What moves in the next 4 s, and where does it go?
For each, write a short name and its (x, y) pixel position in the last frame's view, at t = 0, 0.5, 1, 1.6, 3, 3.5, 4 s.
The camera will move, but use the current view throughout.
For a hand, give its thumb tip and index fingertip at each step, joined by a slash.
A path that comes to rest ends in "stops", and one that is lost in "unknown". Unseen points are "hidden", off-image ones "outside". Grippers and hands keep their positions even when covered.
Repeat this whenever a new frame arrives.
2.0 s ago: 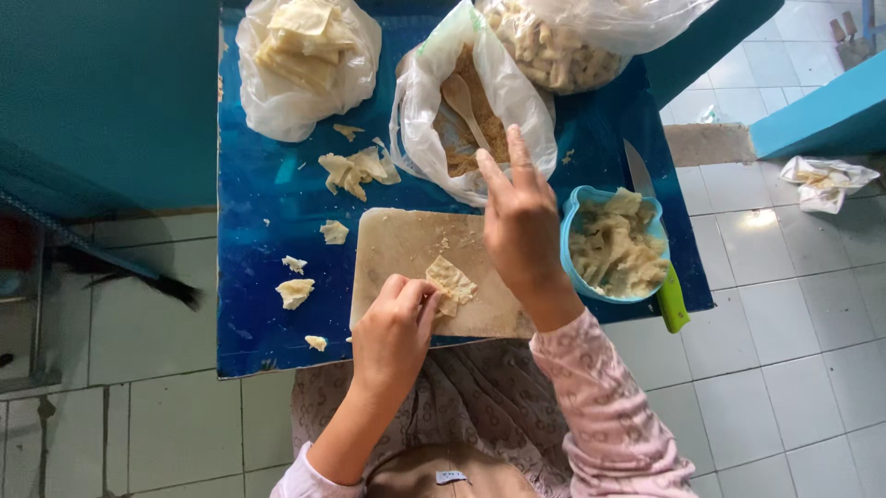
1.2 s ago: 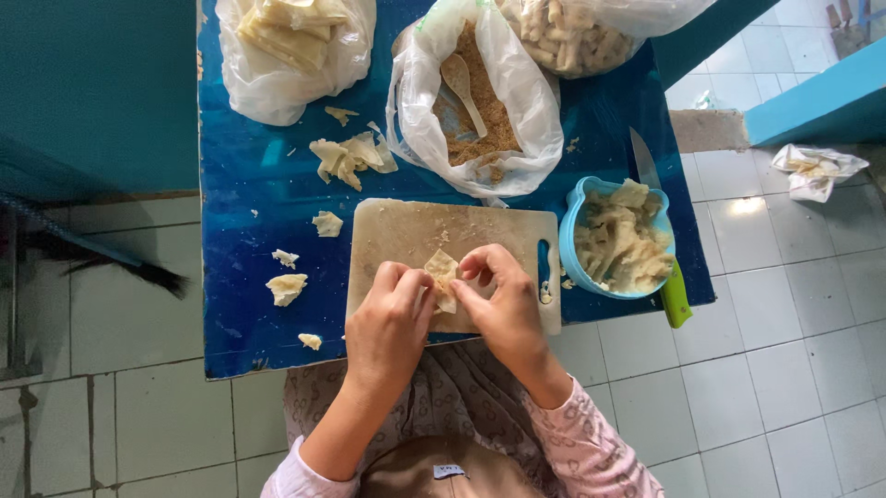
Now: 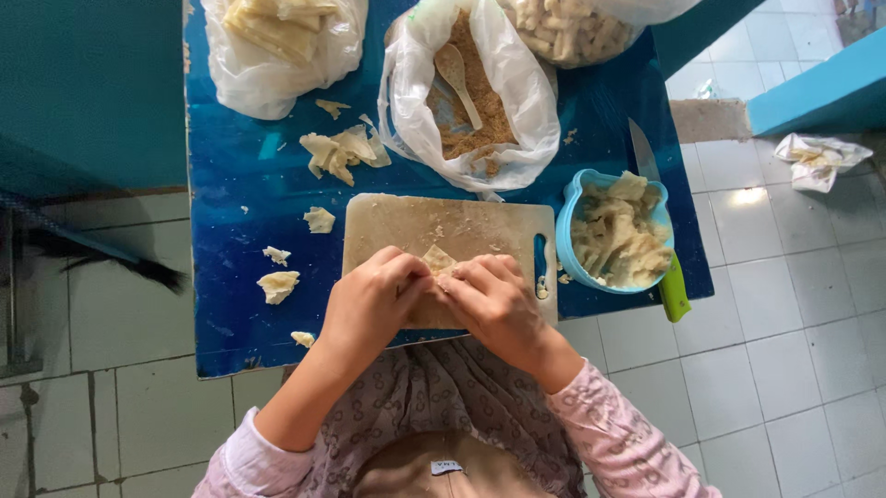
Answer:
small filled spring roll: (438, 266) (434, 269) (435, 265) (439, 266) (433, 271) outside hidden
left hand: (426, 281)/(421, 276) (426, 289)/(421, 275) (422, 294)/(426, 283) (412, 293)/(422, 274) (306, 291)/(287, 221) (204, 108)/(172, 71) (237, 114)/(229, 77)
right hand: (446, 296)/(444, 282) (447, 300)/(443, 286) (442, 279)/(449, 275) (456, 290)/(448, 271) (454, 294)/(448, 256) outside (324, 22)/outside

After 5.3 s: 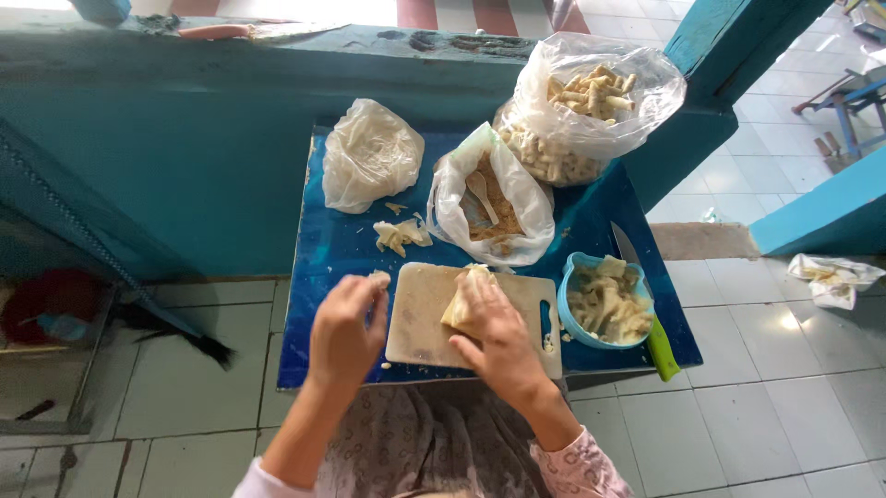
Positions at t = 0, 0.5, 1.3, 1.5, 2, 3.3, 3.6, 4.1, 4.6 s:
thick stack of pastry wrappers: (467, 302) (470, 303) (475, 302) (481, 298) (486, 291) (439, 298) (429, 313) (406, 310) (362, 289)
thin translucent pastry wrapper: hidden hidden hidden hidden hidden hidden (446, 282) (446, 261) (444, 263)
large pastry scrap: (378, 279) (385, 235) hidden hidden hidden hidden hidden hidden hidden
left hand: (382, 294)/(382, 281) (394, 248)/(397, 231) (379, 281)/(378, 254) (406, 345)/(359, 312) (420, 241)/(394, 206) (421, 294)/(437, 277) (410, 299)/(427, 285) (381, 302)/(397, 283) (354, 281)/(338, 265)
right hand: (455, 340)/(466, 282) (457, 340)/(468, 294) (464, 340)/(472, 294) (470, 333)/(478, 288) (475, 330)/(481, 285) (448, 315)/(452, 278) (467, 296)/(461, 291) (475, 287)/(461, 275) (453, 303)/(447, 287)

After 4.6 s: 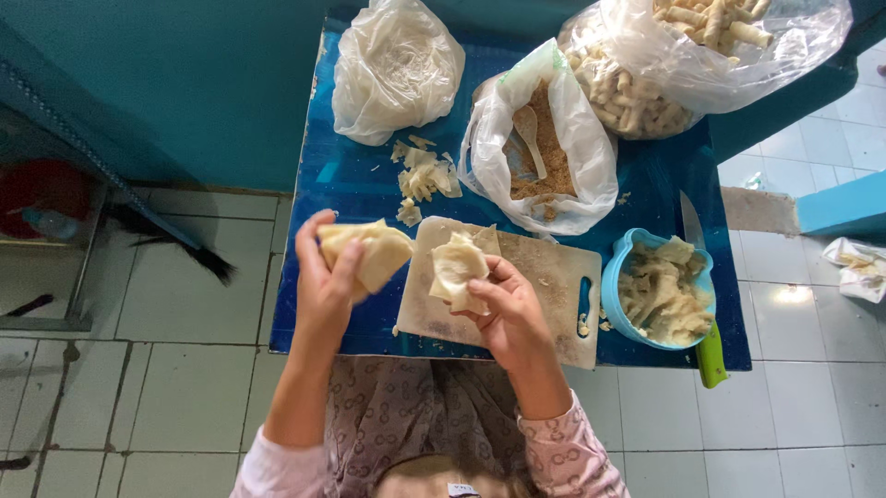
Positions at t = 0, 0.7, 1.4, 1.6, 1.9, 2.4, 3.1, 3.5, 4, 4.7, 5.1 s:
thick stack of pastry wrappers: (365, 253) (363, 235) stops
thin stack of pastry wrappers: (458, 271) (455, 291) (379, 297) (392, 297) (388, 295) (373, 286) (354, 295) stops
thin translucent pastry wrapper: hidden hidden hidden hidden hidden hidden hidden hidden (428, 312) (475, 286) (459, 254)
left hand: (357, 245)/(338, 219) (440, 304)/(448, 283) (369, 286)/(378, 273) (370, 280)/(391, 270) (372, 289)/(381, 262) (378, 280)/(367, 260) (401, 284)/(423, 284) (459, 326)/(454, 305) (420, 311)/(423, 300) (458, 285)/(466, 265) (440, 254)/(422, 248)
right hand: (475, 284)/(469, 260) (459, 318)/(465, 282) (495, 265)/(483, 249) (473, 274)/(463, 257) (399, 297)/(398, 290) (456, 265)/(452, 254) (477, 284)/(470, 273) (466, 292)/(467, 298) (478, 286)/(478, 269) (481, 275)/(476, 265) (481, 247)/(481, 232)

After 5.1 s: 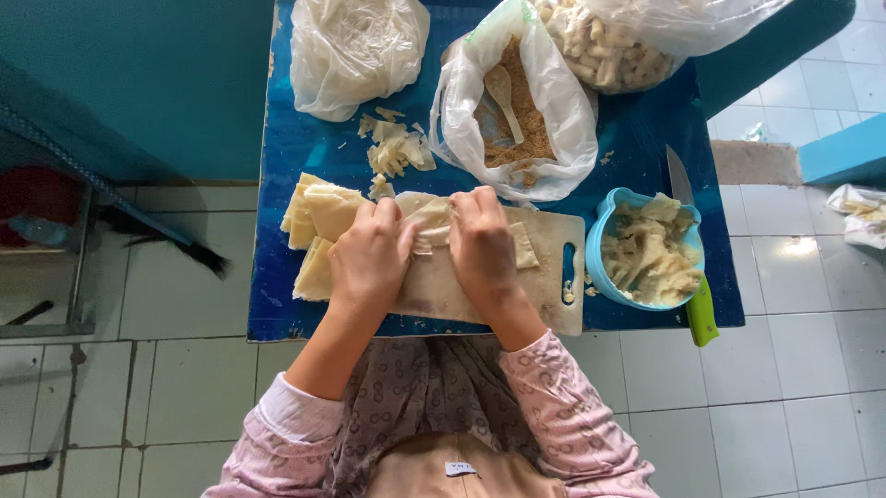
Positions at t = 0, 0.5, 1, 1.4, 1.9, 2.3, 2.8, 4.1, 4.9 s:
thin translucent pastry wrapper: (522, 246) (496, 241) (444, 261) (433, 236) stops
pale triangular pastry wrapper: hidden hidden hidden hidden (388, 272) (410, 265) (433, 269) (430, 284) (431, 277)
left hand: (412, 226)/(394, 221) (413, 244)/(408, 246) (424, 269)/(426, 256) (417, 239)/(408, 236) (332, 225)/(371, 203) (396, 262)/(389, 223) (422, 297)/(432, 272) (419, 283)/(416, 269) (430, 303)/(426, 275)
right hand: (454, 215)/(452, 200) (500, 259)/(506, 255) (471, 256)/(461, 242) (450, 230)/(457, 226) (436, 251)/(435, 251) (449, 250)/(435, 246) (448, 262)/(447, 239) (446, 277)/(438, 276) (448, 274)/(439, 265)

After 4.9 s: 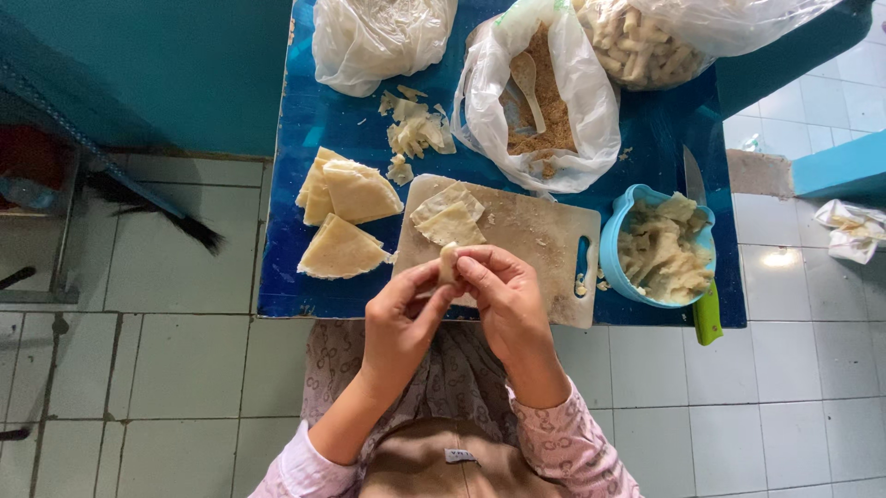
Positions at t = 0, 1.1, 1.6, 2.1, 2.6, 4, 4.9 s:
pale triangular pastry wrapper: (448, 263) (438, 279) (391, 297) (432, 280) (486, 281) (445, 231) (445, 234)
crumpled torn pastry wrapper: hidden hidden (475, 273) (546, 226) hidden hidden (562, 194)
left hand: (448, 290)/(443, 261) (422, 278)/(432, 272) (369, 279)/(379, 276) (422, 283)/(431, 269) (472, 312)/(479, 292) (419, 226)/(423, 213) (330, 250)/(307, 222)
right hand: (466, 262)/(457, 252) (460, 287)/(462, 284) (502, 260)/(493, 249) (556, 265)/(548, 234) (509, 279)/(511, 252) (454, 270)/(462, 239) (557, 211)/(567, 199)

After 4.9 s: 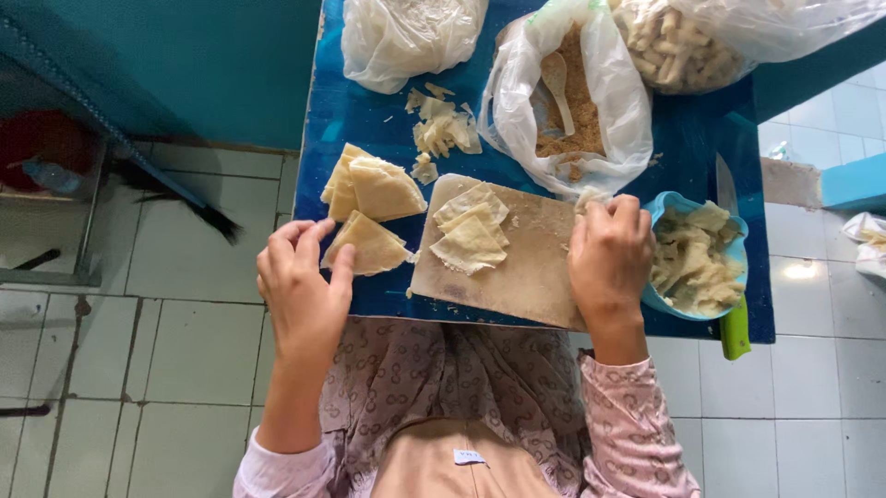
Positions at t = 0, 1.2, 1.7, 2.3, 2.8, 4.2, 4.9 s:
yellowish triangular pastry wrapper: hidden (446, 252) (435, 283) (433, 282) (439, 271) (457, 293) (464, 276)
left hand: (352, 249)/(331, 220) (353, 234)/(350, 208) (416, 267)/(438, 232) (413, 276)/(445, 240) (420, 293)/(444, 242) (448, 301)/(448, 272) (369, 270)/(382, 266)
right hand: (583, 218)/(594, 206) (475, 240)/(464, 227) (457, 272)/(455, 258) (445, 279)/(445, 263) (440, 303)/(439, 292) (478, 285)/(470, 283) (509, 261)/(496, 257)

